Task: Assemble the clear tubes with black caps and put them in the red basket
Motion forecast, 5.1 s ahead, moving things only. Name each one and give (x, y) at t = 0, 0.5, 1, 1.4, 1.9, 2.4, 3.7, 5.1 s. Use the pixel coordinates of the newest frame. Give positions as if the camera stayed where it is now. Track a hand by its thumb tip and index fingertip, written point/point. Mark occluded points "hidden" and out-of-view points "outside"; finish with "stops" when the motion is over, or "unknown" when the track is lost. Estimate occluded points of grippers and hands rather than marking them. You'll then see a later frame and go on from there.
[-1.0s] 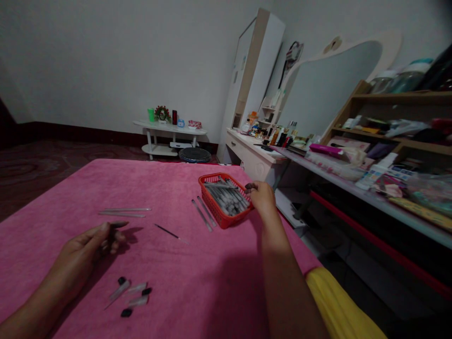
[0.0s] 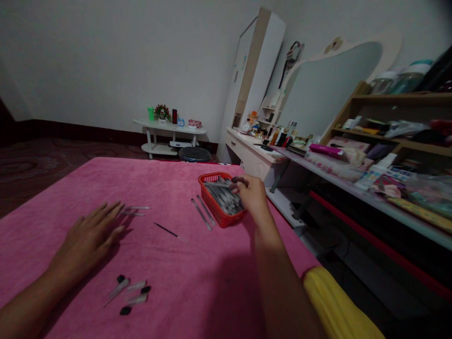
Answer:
clear pen tube: (127, 215) (127, 216) (127, 219) (126, 221) (123, 223) (116, 228) (89, 227) (95, 227)
thin black ink refill: (167, 230) (167, 230) (167, 230) (167, 230) (164, 229) (162, 228) (149, 226) (143, 218)
right hand: (237, 184)/(229, 181) (178, 224)/(171, 225) (175, 225)/(170, 225) (166, 232)/(163, 224) (154, 246)/(150, 236) (163, 231)/(158, 223) (155, 228)/(155, 235) (145, 222)/(149, 209)

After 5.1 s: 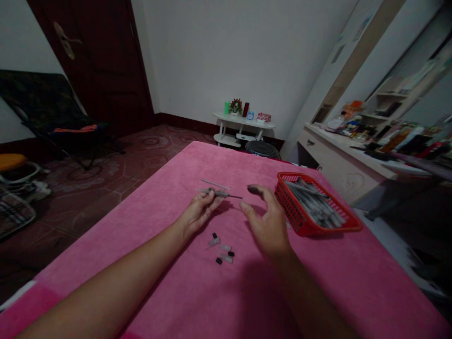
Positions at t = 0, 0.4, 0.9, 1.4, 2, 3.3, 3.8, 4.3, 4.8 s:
clear pen tube: (215, 193) (205, 186) (205, 187) (211, 192) (217, 198) (222, 201) (220, 201) (222, 203) (224, 204)
small black end cap: (231, 253) (231, 253) (230, 253) (238, 229) (235, 209) (240, 210) hidden hidden hidden
left hand: (215, 193)/(215, 192) (202, 188)/(204, 183) (204, 188)/(205, 186) (213, 191)/(215, 193) (221, 196)/(221, 198) (229, 202)/(225, 203) (229, 202)/(226, 205) (230, 204)/(227, 206) (230, 206)/(224, 205)
right hand: (245, 202)/(247, 192) (228, 238)/(227, 238) (235, 255)/(231, 251) (241, 234)/(240, 236) (237, 213)/(237, 210) (241, 207)/(238, 216) (238, 208)/(238, 216) (239, 208)/(238, 222) (240, 207)/(238, 223)

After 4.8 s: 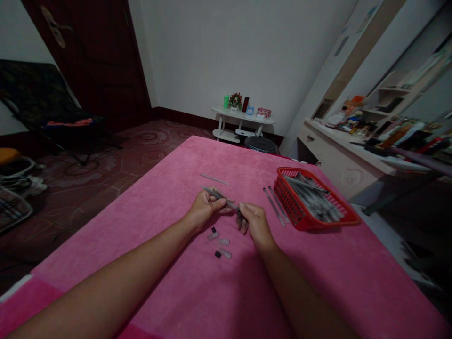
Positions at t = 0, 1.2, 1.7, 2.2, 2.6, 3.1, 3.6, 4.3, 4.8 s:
clear pen tube: (223, 199) (238, 194) (242, 188) (243, 186) (237, 192) (235, 191) (236, 192) (237, 195) (238, 198)
clear pen cap with clip: (213, 235) (215, 235) (217, 218) (217, 172) (214, 173) (214, 172) (216, 175) (218, 179) (219, 180)
left hand: (230, 201)/(223, 199) (216, 242)/(219, 241) (220, 221)/(219, 222) (215, 172)/(215, 169) (215, 172)/(215, 171) (216, 172)/(216, 171) (223, 174)/(221, 174) (227, 179)/(224, 183) (228, 180)/(224, 183)
right hand: (240, 202)/(238, 217) (247, 198)/(244, 209) (249, 197)/(246, 206) (249, 198)/(244, 201) (246, 199)/(244, 202) (245, 200)/(243, 204) (246, 200)/(245, 202) (248, 205)/(244, 207) (247, 205)/(245, 212)

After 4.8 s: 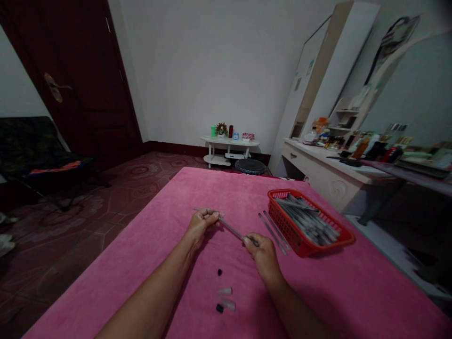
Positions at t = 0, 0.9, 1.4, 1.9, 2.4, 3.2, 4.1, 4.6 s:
clear pen tube: (234, 231) (229, 230) (229, 231) (229, 231) (229, 231) (229, 231) (301, 204) hidden
left hand: (221, 213)/(218, 216) (215, 207)/(210, 220) (214, 207)/(210, 220) (214, 208)/(210, 220) (214, 207)/(210, 220) (216, 207)/(217, 223) stops
right hand: (244, 238)/(243, 246) (240, 238)/(240, 248) (239, 238)/(239, 247) (239, 238)/(239, 249) (239, 239)/(239, 249) (237, 241)/(236, 249) (301, 206)/(303, 204) (284, 210)/(280, 209)

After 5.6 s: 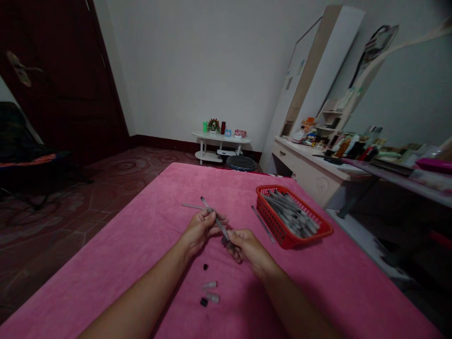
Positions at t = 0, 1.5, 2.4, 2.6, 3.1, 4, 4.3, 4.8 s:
clear pen with black end: (216, 218) (215, 212) (225, 226) (225, 226) (225, 227) (225, 230) stops
small black end cap: (202, 199) (226, 199) (238, 228) (237, 229) (236, 231) hidden hidden hidden
left hand: (219, 214)/(216, 214) (218, 215)/(221, 213) (220, 226)/(222, 224) (220, 226)/(221, 225) (220, 227)/(220, 227) (220, 231)/(222, 231) stops
right hand: (227, 229)/(224, 243) (230, 232)/(237, 240) (238, 225)/(239, 234) (237, 227)/(238, 230) (237, 229)/(237, 233) (239, 238)/(239, 237) (237, 233)/(237, 239) (239, 238)/(239, 238)

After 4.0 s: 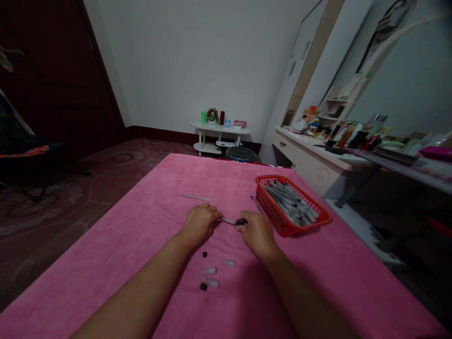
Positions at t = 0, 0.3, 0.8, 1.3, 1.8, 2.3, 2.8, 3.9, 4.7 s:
clear pen with black end: (224, 219) (224, 220) (224, 221) (224, 221) (219, 217) (207, 204) stops
left hand: (219, 220)/(221, 220) (219, 220)/(221, 220) (219, 222)/(222, 221) (218, 221)/(221, 222) (216, 218)/(219, 217) (201, 206)/(206, 204) (205, 197)/(205, 199) stops
right hand: (238, 226)/(239, 226) (236, 222)/(237, 228) (238, 227)/(238, 227) (238, 224)/(239, 231) (246, 236)/(245, 231) (254, 233)/(252, 234) (245, 234)/(248, 232) (224, 244)/(222, 243) (243, 223)/(245, 224)

